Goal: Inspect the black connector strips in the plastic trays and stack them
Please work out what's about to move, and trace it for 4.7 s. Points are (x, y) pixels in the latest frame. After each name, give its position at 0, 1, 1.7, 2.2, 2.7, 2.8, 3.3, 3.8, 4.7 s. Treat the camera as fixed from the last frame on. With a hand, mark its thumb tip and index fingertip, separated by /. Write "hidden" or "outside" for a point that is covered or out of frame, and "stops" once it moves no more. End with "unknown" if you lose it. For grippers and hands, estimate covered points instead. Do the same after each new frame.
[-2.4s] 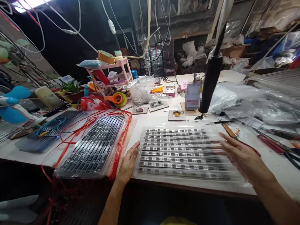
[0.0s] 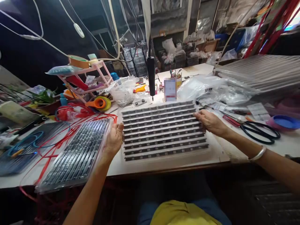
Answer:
clear plastic tray: (163, 133) (166, 149) (166, 144) stops
clear plastic tray: (163, 130) (165, 143) (128, 144) (90, 146) stops
set of black connector strips: (163, 131) (165, 144) (166, 141) stops
orange utility knife: (202, 116) (202, 116) (202, 116) (202, 116) (202, 116) (202, 116) (203, 116) (196, 106) (164, 131)
left hand: (123, 123)/(124, 129) (130, 149)/(131, 144) unknown
right hand: (193, 113)/(197, 120) (194, 138)/(190, 131) (204, 134)/(202, 128) (202, 137)/(199, 132) (202, 136)/(199, 132) (205, 133)/(202, 129) (202, 116)/(205, 118) (193, 108)/(196, 106) (162, 131)/(159, 126)

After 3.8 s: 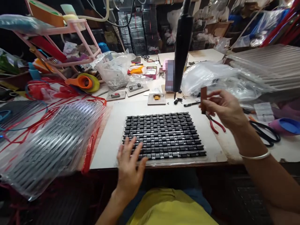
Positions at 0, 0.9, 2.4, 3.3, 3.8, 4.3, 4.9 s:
orange utility knife: (204, 100) (161, 126) (159, 127) (161, 126) (162, 125) (160, 127) (168, 127)
left hand: (144, 157)/(143, 142) (170, 160)/(166, 146) (169, 159)/(166, 145) stops
right hand: (200, 102)/(203, 100) (159, 126)/(156, 118) (156, 127)/(152, 118) (155, 127)/(160, 122) (159, 122)/(157, 111) (154, 127)/(156, 121) (165, 125)/(167, 120)

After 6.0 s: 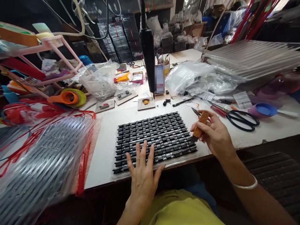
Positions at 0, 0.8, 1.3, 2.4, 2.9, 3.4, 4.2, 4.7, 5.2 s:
orange utility knife: (200, 126) (206, 121) (198, 115) (196, 116) (198, 116) (199, 119) (201, 125) (201, 125) (204, 125)
left hand: (159, 162)/(154, 146) (143, 151)/(138, 136) (116, 138)/(113, 129) (107, 146)/(108, 137) (105, 170)/(104, 156) (118, 177)/(108, 159) (131, 171)/(117, 156) (143, 165)/(134, 149) (163, 159)/(160, 142)
right hand: (198, 122)/(200, 112) (205, 118)/(211, 108) (192, 114)/(199, 109) (192, 116)/(197, 113) (195, 116)/(199, 115) unknown

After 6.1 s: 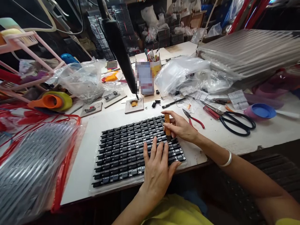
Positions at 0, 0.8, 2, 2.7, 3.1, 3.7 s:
orange utility knife: (167, 125) (169, 125) (201, 137) (195, 147) (197, 146) (194, 146)
left hand: (177, 159)/(169, 144) (178, 158)/(170, 145) (125, 172)/(121, 154) (114, 182)/(98, 161) (110, 182)/(95, 165) (111, 184)/(96, 168)
right hand: (164, 124)/(161, 113) (165, 124)/(163, 114) (199, 131)/(201, 120) (195, 140)/(198, 127) (195, 139)/(204, 128) (190, 141)/(201, 131)

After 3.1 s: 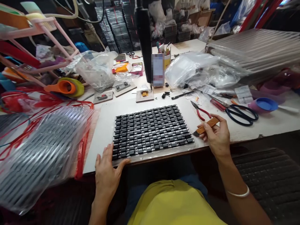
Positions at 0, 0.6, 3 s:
clear plastic tray: (150, 133) (151, 133) (149, 140)
clear plastic tray: (42, 153) (42, 153) (138, 136)
orange utility knife: (206, 127) (206, 126) (209, 118)
left hand: (126, 157)/(112, 143) (127, 158)/(112, 145) (100, 152)/(100, 147)
right hand: (204, 122)/(211, 115) (199, 124)/(209, 117) (184, 126)/(182, 116)

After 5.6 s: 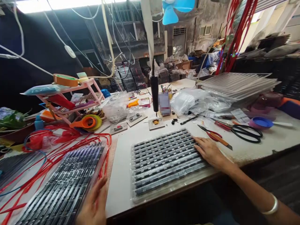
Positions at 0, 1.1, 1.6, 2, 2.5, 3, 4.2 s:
clear plastic tray: (168, 161) (221, 182) outside outside outside outside outside
clear plastic tray: (168, 166) (220, 186) outside outside outside stops
set of black connector strips: (168, 161) (219, 182) outside outside outside stops
right hand: (195, 143)/(191, 138) outside/(274, 189) outside outside outside outside unknown

